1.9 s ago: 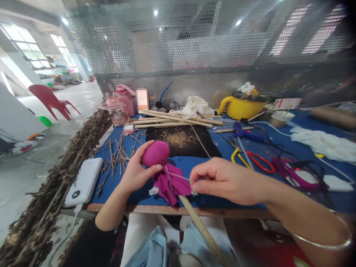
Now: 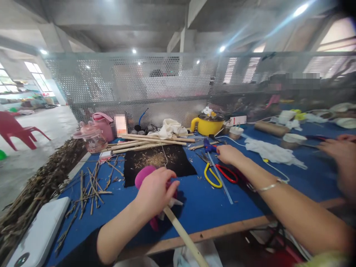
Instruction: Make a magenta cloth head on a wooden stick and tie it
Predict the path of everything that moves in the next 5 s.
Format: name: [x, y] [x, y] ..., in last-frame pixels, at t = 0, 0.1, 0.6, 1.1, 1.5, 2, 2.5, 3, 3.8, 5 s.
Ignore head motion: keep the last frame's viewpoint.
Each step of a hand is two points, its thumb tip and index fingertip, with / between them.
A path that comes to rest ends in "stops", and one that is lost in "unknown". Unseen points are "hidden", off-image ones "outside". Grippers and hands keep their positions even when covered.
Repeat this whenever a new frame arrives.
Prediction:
wooden stick with magenta cloth head: [159, 199] [156, 191] [157, 193] [157, 193] [157, 193] [155, 197] [151, 200] [154, 198] [146, 200] [147, 192]
scissors with red and yellow handles: [211, 165] [211, 165] [211, 165] [211, 181] [207, 185] [205, 202] stops
left hand: [179, 182]/[178, 180] [200, 191]/[197, 187] [215, 199]/[213, 199] [199, 232]/[200, 226] [149, 230]/[150, 230] [163, 188]/[159, 174] [137, 191]/[137, 188] [139, 202]/[155, 184] [133, 183]/[140, 183] [135, 190]/[139, 188]

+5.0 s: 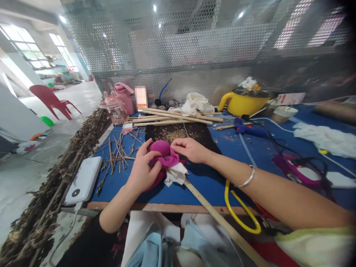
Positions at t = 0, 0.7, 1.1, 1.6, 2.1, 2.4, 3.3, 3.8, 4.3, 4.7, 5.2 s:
wooden stick with magenta cloth head: [170, 163] [167, 162] [172, 171] [172, 164] [168, 185] [163, 185] [176, 188] [152, 155] [184, 149] [192, 159] [192, 161]
scissors with red and yellow handles: [230, 187] [230, 187] [230, 187] [230, 187] [230, 187] [230, 187] [230, 187] [230, 179] [230, 164] stops
thin twine: [186, 132] [187, 135] [186, 143] [183, 138] [182, 149] [185, 155] [180, 165] [171, 134] hidden hidden hidden
left hand: [159, 160]/[162, 159] [150, 161]/[152, 170] [179, 202]/[179, 204] [146, 157]/[144, 159] [155, 182]/[160, 174] [175, 187]/[172, 207] [189, 181]/[191, 180] [167, 148]/[163, 162] unknown
right hand: [172, 147]/[175, 152] [167, 146]/[173, 156] [188, 174]/[204, 176] [190, 207]/[188, 197] [180, 220]/[175, 217] [176, 225]/[169, 227] [192, 178]/[186, 183] [236, 192]/[227, 178] [177, 154]/[177, 144] [184, 149]/[186, 147] [206, 170]/[202, 166]

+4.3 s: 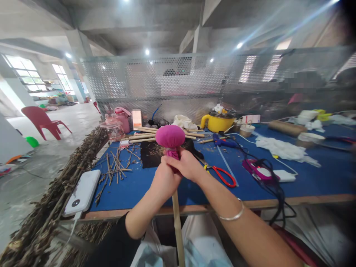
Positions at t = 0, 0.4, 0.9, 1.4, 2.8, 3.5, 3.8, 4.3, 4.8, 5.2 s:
wooden stick with magenta cloth head: [172, 156] [179, 163] [178, 164] [179, 161] [177, 170] [168, 164] [170, 171] [168, 173] [163, 171] [165, 171]
right hand: [167, 158]/[168, 152] [172, 154]/[174, 154] [187, 167]/[186, 168] [196, 141]/[199, 140] [204, 165]/[213, 169] [174, 141]/[191, 147] [157, 138]/[163, 147] [169, 158]/[172, 162] [170, 176]/[168, 184] [176, 181]/[176, 179]

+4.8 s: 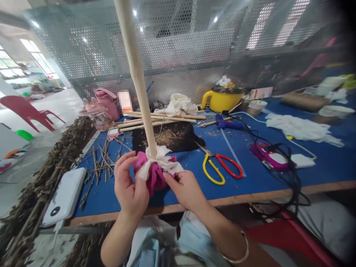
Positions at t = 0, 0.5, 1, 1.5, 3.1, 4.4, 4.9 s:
wooden stick with magenta cloth head: [155, 168] [157, 167] [155, 173] [154, 171] [160, 151] hidden [180, 156]
scissors with red and yellow handles: [211, 156] [211, 156] [211, 156] [211, 156] [196, 179] [197, 182] [205, 176]
left hand: [145, 165]/[140, 157] [148, 172]/[152, 156] [150, 165]/[154, 164] [156, 185]/[144, 164] [154, 146]/[155, 154] unknown
right hand: [163, 173]/[161, 180] [170, 182]/[170, 180] [167, 178]/[162, 182] [163, 179]/[159, 181] [197, 196]/[187, 177] [213, 184]/[185, 181] [225, 174]/[195, 178]

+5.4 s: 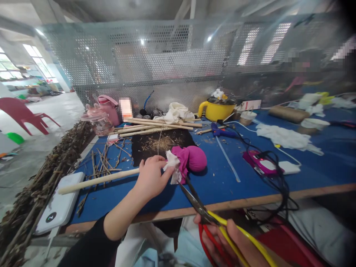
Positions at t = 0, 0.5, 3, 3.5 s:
scissors with red and yellow handles: [206, 215] [182, 183] [194, 194] [191, 188]
white cloth scrap: hidden [168, 158] [123, 166] [123, 166]
left hand: [172, 165]/[170, 168] [167, 161]/[170, 166] [172, 176]/[173, 183] [175, 182]/[176, 184]
right hand: [224, 215]/[196, 221] [191, 173]/[174, 187] [197, 189]/[194, 208] [192, 180]/[195, 199]

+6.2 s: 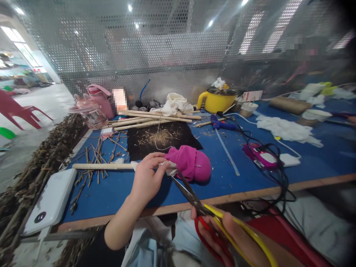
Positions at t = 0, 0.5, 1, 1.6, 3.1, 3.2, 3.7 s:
wooden stick with magenta cloth head: [181, 162] [178, 167] [178, 168] [178, 163] [173, 163] stops
scissors with red and yellow handles: [200, 208] [196, 201] [193, 194] [193, 186] [202, 193] [205, 188] [201, 148]
white cloth scrap: [171, 170] [166, 173] [168, 177] [172, 177] [133, 155] [136, 154] [136, 154]
left hand: [168, 162]/[171, 164] [172, 180]/[174, 179] [172, 183]/[174, 183] [169, 180]/[172, 182] [125, 159]/[121, 146] [129, 161]/[127, 152] [126, 174]/[121, 175]

